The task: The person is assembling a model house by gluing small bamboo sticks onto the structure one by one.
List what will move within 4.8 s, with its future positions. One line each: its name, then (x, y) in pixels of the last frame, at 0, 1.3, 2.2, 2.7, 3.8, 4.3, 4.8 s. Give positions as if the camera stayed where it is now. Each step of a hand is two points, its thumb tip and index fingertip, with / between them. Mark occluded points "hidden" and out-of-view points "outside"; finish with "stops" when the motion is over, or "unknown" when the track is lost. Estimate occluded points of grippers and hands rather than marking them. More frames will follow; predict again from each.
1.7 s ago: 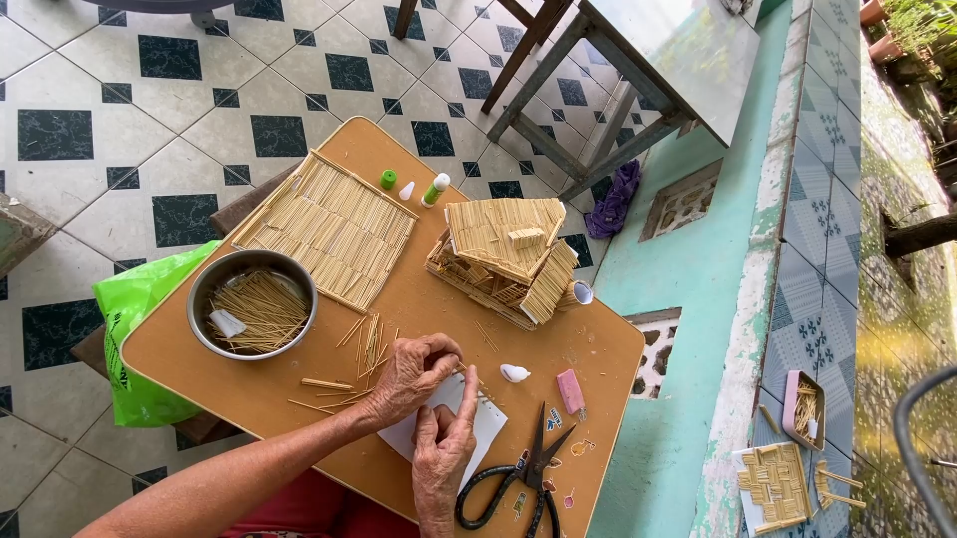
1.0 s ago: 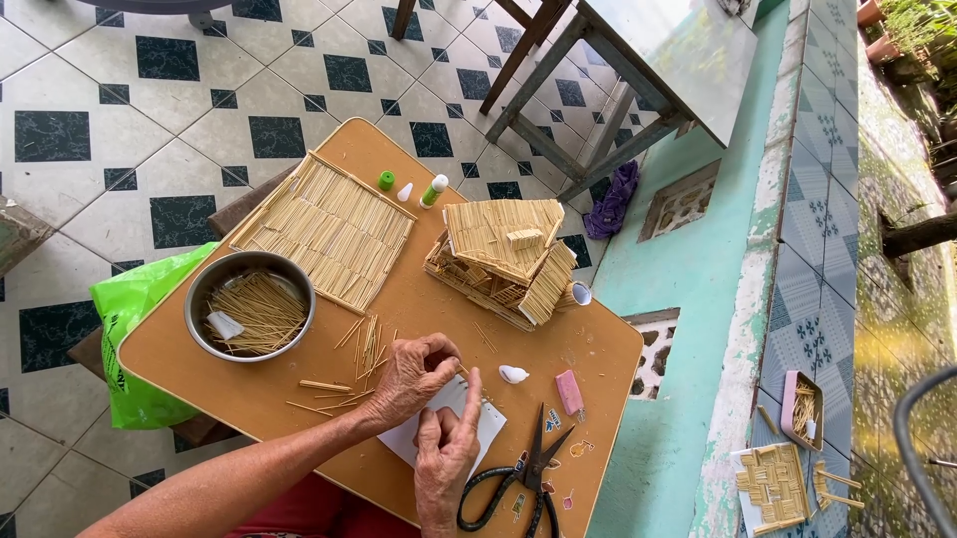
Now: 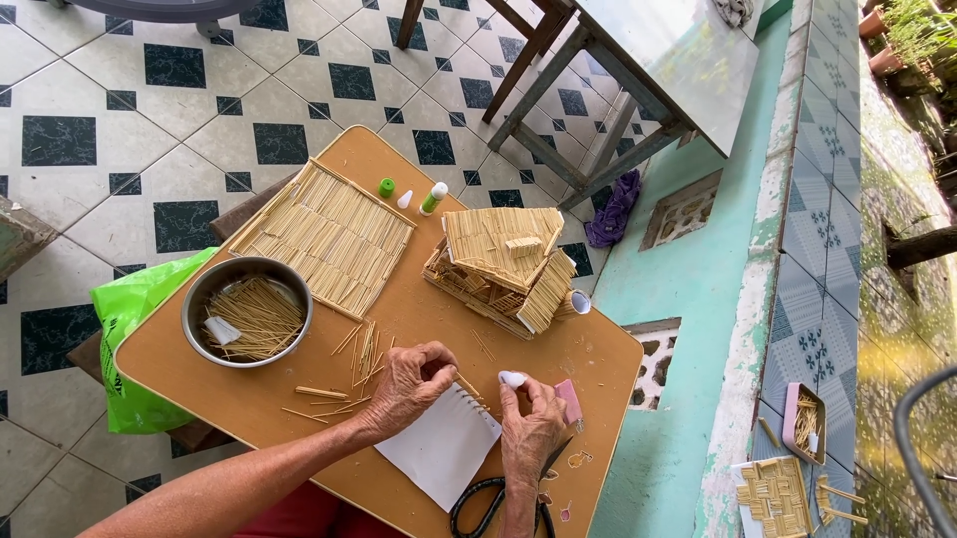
small white glue bottle: (513, 380) (510, 390) (487, 385) stops
right hand: (503, 385)/(519, 377) (526, 398)/(523, 383) (494, 389)/(496, 376) (492, 385)/(494, 372) (497, 378)/(493, 366) stops

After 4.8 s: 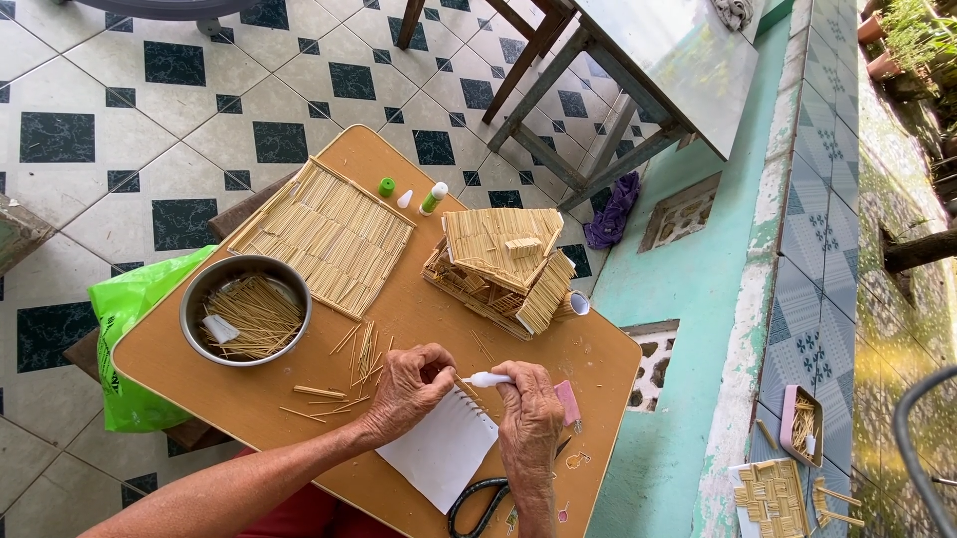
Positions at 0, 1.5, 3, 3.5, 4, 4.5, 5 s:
small white glue bottle: (486, 380) (489, 377) (516, 411) (530, 415) (526, 418) (521, 420) (552, 436)
right hand: (501, 376)/(497, 366) (502, 373)/(497, 369) (539, 422)/(545, 402) (541, 431)/(545, 421) (536, 433)/(539, 424) (530, 436)/(533, 426) (545, 448)/(548, 422)

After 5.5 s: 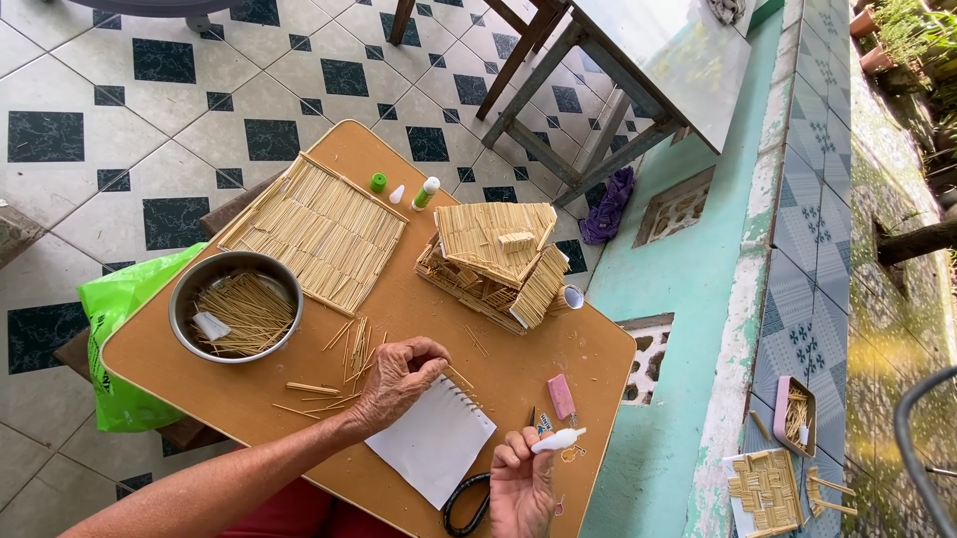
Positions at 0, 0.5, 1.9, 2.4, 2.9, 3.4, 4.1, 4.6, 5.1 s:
small white glue bottle: (558, 439) (533, 399) (509, 387) stops
right hand: (548, 451)/(547, 436) (517, 406)/(529, 399) (498, 395)/(509, 392) (503, 402)/(518, 390) (511, 414)/(514, 415) (488, 423)/(490, 423) stops

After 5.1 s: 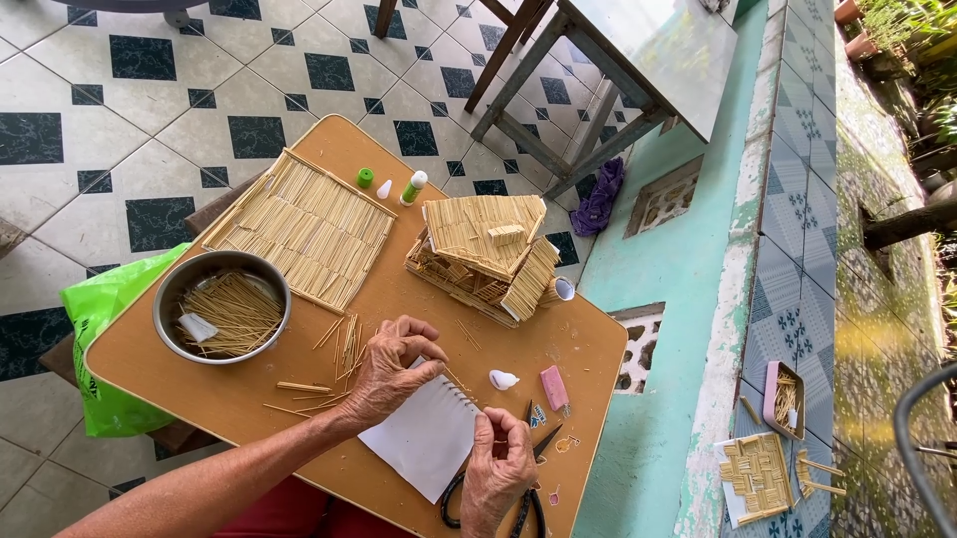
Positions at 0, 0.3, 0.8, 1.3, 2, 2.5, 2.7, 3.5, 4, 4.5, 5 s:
thin bamboo stick: (456, 378) (455, 376) (454, 376) (455, 376) (456, 377) (455, 376) (454, 376) (445, 359) stops
left hand: (444, 364)/(445, 363) (444, 360)/(444, 360) (444, 360)/(443, 358) (439, 357)/(441, 360) (439, 357)/(439, 361) (436, 359)/(439, 362) (435, 358)/(437, 362) (434, 355)/(440, 358) (425, 386)/(416, 373) (416, 367)/(415, 379) (413, 363)/(412, 370)
right hand: (484, 416)/(487, 416) (484, 416)/(485, 418) (479, 415)/(481, 415) (474, 418)/(477, 417) (464, 421)/(466, 419) (462, 421)/(463, 419) (461, 421)/(462, 419) (458, 421)/(459, 419) (443, 419)/(445, 415) (436, 419)/(438, 415) (433, 421)/(435, 418)

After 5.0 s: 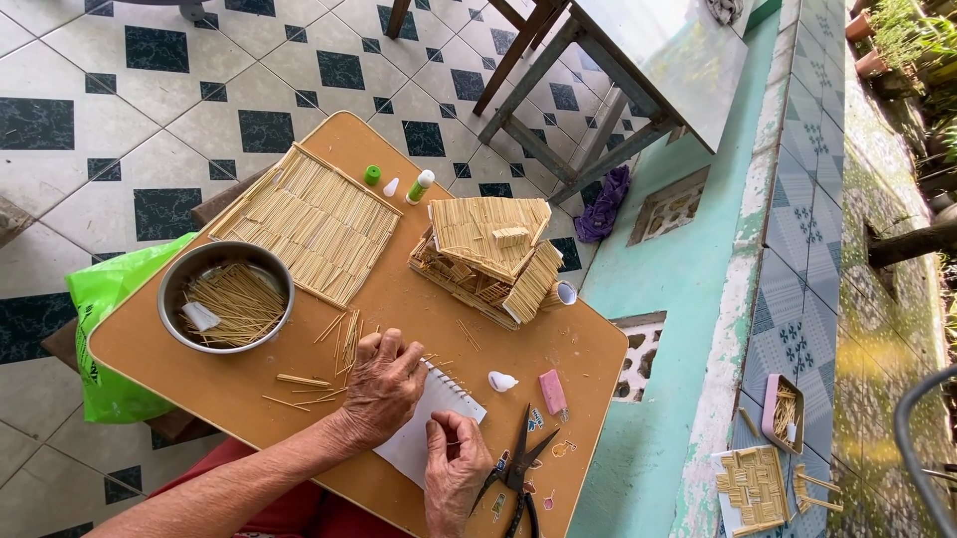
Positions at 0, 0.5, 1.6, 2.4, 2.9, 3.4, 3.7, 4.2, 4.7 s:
thin bamboo stick: hidden hidden (478, 367) (463, 363) stops
left hand: (413, 360)/(412, 367) (409, 356)/(405, 371) (455, 372)/(449, 376) (451, 336)/(443, 342) (429, 339)/(437, 340) (427, 339)/(439, 342) (427, 340)/(436, 342) (428, 336)/(442, 338) (428, 338)/(442, 336)
right hand: (431, 419)/(433, 415) (436, 420)/(438, 416) (460, 375)/(463, 369) (393, 446)/(401, 421) (399, 441)/(405, 424) stops

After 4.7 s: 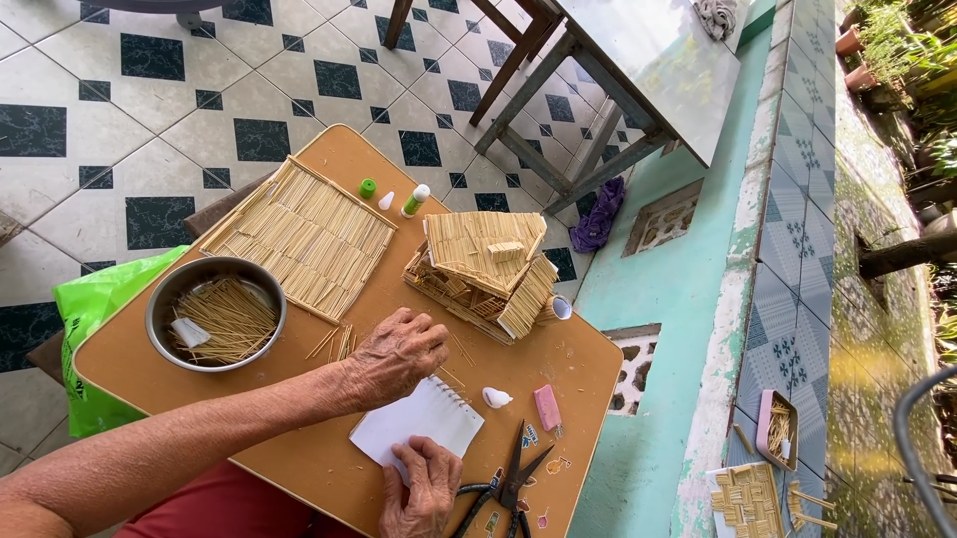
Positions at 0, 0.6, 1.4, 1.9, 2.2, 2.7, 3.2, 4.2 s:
left hand: (421, 354)/(436, 352) (420, 351)/(437, 352) (426, 352)/(434, 355) (425, 350)/(430, 358) (425, 352)/(431, 360) (423, 353)/(430, 357) (427, 355)/(432, 355) (409, 366)/(409, 372)

